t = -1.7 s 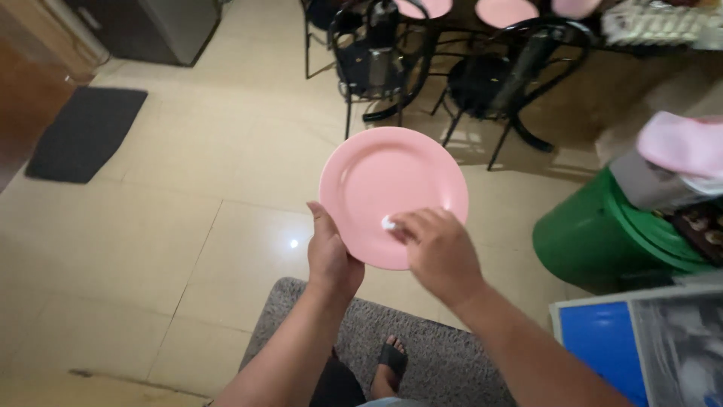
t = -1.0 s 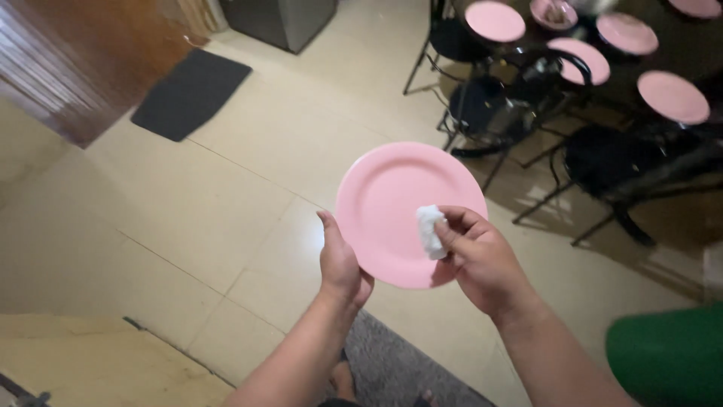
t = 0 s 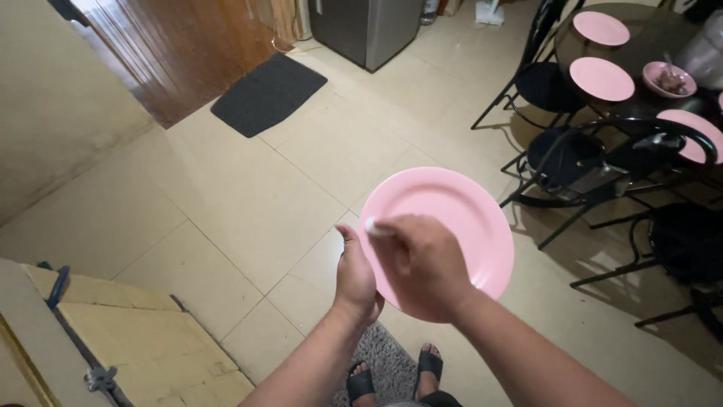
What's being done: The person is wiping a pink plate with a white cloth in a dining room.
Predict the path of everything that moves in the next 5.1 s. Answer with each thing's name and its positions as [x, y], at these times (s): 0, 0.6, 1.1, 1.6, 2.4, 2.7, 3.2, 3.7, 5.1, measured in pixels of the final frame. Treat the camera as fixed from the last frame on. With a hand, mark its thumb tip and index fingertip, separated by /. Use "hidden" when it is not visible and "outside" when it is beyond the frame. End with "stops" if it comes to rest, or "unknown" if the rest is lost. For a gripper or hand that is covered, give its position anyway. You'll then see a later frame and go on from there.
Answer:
pink plate: [436, 243] [426, 248] [401, 212] [396, 210] [417, 238] [407, 225] [396, 220] [387, 205] [422, 227]
small white cloth: [374, 226] [386, 189] [347, 257] [379, 246] [421, 192] [462, 165] [448, 207] [397, 267] [461, 194]
left hand: [338, 226]/[388, 220] [332, 229]/[379, 221] [313, 214]/[355, 204] [329, 208]/[349, 198] [355, 220]/[375, 214] [342, 215]/[360, 209] [334, 210]/[351, 202] [327, 204]/[341, 195] [352, 206]/[375, 202]
right hand: [376, 239]/[376, 230] [395, 208]/[391, 194] [355, 268]/[352, 261] [383, 257]/[381, 243] [416, 197]/[426, 197] [458, 183]/[465, 174] [444, 216]/[451, 205] [407, 273]/[403, 260] [457, 205]/[464, 199]

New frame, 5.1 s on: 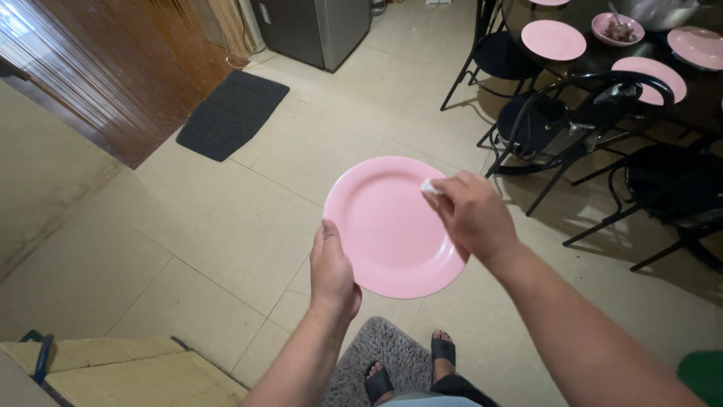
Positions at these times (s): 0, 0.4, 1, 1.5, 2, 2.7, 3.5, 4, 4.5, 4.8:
pink plate: [396, 227] [391, 232] [406, 253] [410, 261] [391, 240] [380, 228] [418, 248] [407, 236] [375, 212] [369, 206]
small white cloth: [429, 187] [451, 162] [440, 174] [390, 209] [451, 201] [401, 252] [372, 207] [357, 242] [383, 263] [417, 228]
left hand: [322, 221]/[346, 211] [318, 227]/[343, 219] [332, 234]/[356, 226] [344, 235]/[369, 234] [323, 229]/[347, 224] [327, 216]/[370, 217] [334, 236]/[385, 230] [326, 228]/[378, 225] [308, 221]/[354, 206] [299, 216]/[342, 200]
right hand: [427, 199]/[433, 191] [452, 181]/[453, 169] [443, 183]/[444, 172] [391, 212]/[391, 212] [449, 194]/[449, 191] [417, 244]/[409, 244] [378, 214]/[377, 201] [360, 253]/[358, 244] [398, 266]/[386, 259] [423, 240]/[418, 236]

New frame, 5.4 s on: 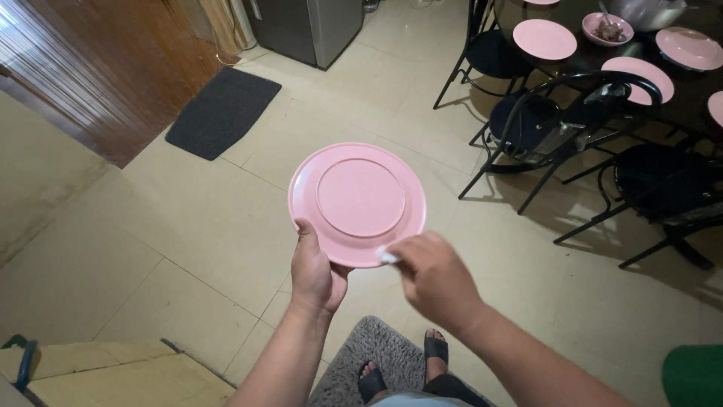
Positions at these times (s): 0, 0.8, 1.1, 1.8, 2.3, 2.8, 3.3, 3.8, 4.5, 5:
pink plate: [357, 205] [378, 226] [395, 240] [418, 259] [408, 251] [419, 253] [405, 233] [402, 235] [380, 218] [398, 228]
small white cloth: [387, 257] [434, 200] [431, 179] [361, 213] [418, 180] [386, 188] [410, 190] [375, 249] [408, 210] [378, 216]
left hand: [299, 221]/[327, 205] [305, 228]/[348, 219] [325, 233]/[361, 233] [388, 264]/[387, 249] [343, 244]/[373, 247] [359, 240]/[384, 247] [329, 226]/[374, 220] [329, 226]/[367, 221] [302, 215]/[343, 207] [315, 215]/[362, 214]
right hand: [397, 262]/[389, 254] [435, 207]/[438, 199] [442, 184]/[438, 175] [364, 221]/[366, 210] [422, 193]/[422, 183] [390, 199]/[392, 187] [408, 200]/[413, 188] [382, 260]/[378, 243] [413, 225]/[408, 210] [377, 227]/[380, 214]

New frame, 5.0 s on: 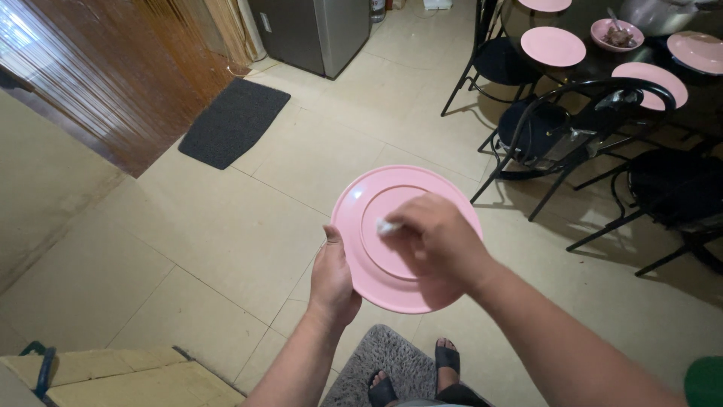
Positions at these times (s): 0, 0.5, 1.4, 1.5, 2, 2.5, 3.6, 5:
pink plate: [407, 239] [399, 237] [391, 241] [389, 239] [418, 233] [443, 204] [511, 154] [470, 12]
small white cloth: [387, 227] [433, 212] [418, 228] [414, 246] [434, 193] [450, 230] [542, 133] [546, 34]
left hand: [325, 226]/[371, 225] [319, 226]/[363, 222] [320, 226]/[362, 221] [320, 228]/[359, 222] [346, 222]/[386, 222] [377, 197]/[407, 192] [454, 146]/[476, 145] [422, 14]/[431, 20]
right hand: [387, 238]/[389, 225] [433, 232]/[433, 216] [421, 238]/[418, 231] [423, 255]/[416, 247] [435, 205]/[436, 193] [466, 236]/[454, 222] [550, 139]/[544, 130] [559, 18]/[547, 22]

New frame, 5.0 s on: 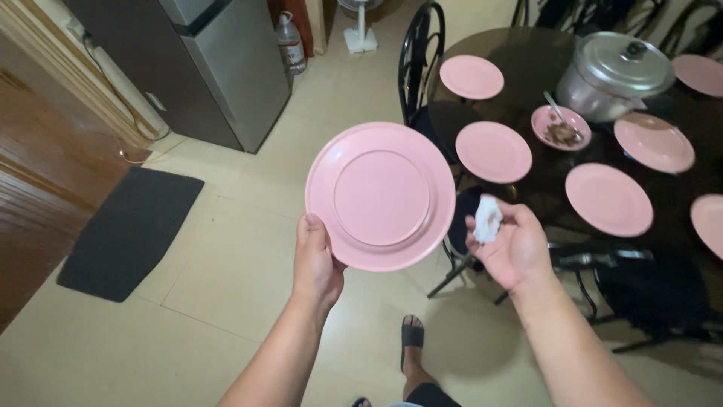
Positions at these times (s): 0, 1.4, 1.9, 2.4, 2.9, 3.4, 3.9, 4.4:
pink plate: [380, 196] outside outside outside outside outside outside outside
small white cloth: [487, 219] [351, 2] outside outside outside outside outside [589, 7]
left hand: [310, 213]/[327, 207] outside outside outside outside outside outside outside
right hand: [501, 203]/[486, 197] outside outside outside outside outside outside [605, 2]/[612, 2]

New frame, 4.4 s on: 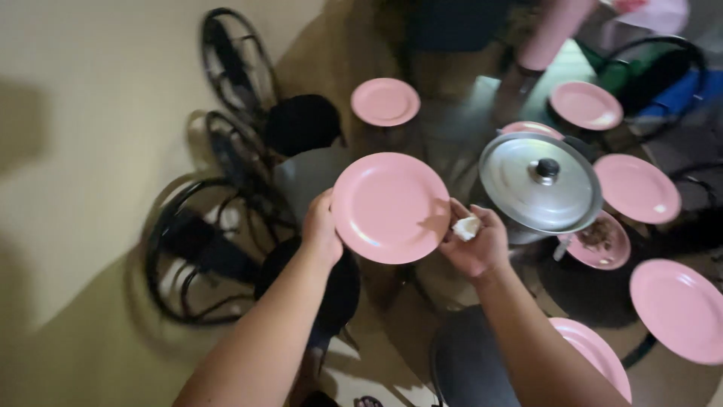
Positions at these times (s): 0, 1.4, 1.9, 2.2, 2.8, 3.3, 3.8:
pink plate: [391, 208] [399, 173] [394, 174] stops
small white cloth: [467, 227] [432, 217] [426, 224] [445, 252] [496, 264] [510, 278] [579, 271]
left hand: [331, 192]/[344, 187] [368, 171]/[373, 165] [359, 170]/[360, 167] [353, 169]/[354, 166] [391, 172]/[394, 169] [427, 166]/[434, 170] [494, 223]/[483, 219]
right hand: [473, 207]/[447, 198] [439, 201]/[433, 200] [436, 206]/[432, 207] [458, 235]/[461, 232] [516, 249]/[515, 251] [534, 261]/[525, 260] [613, 263]/[595, 256]

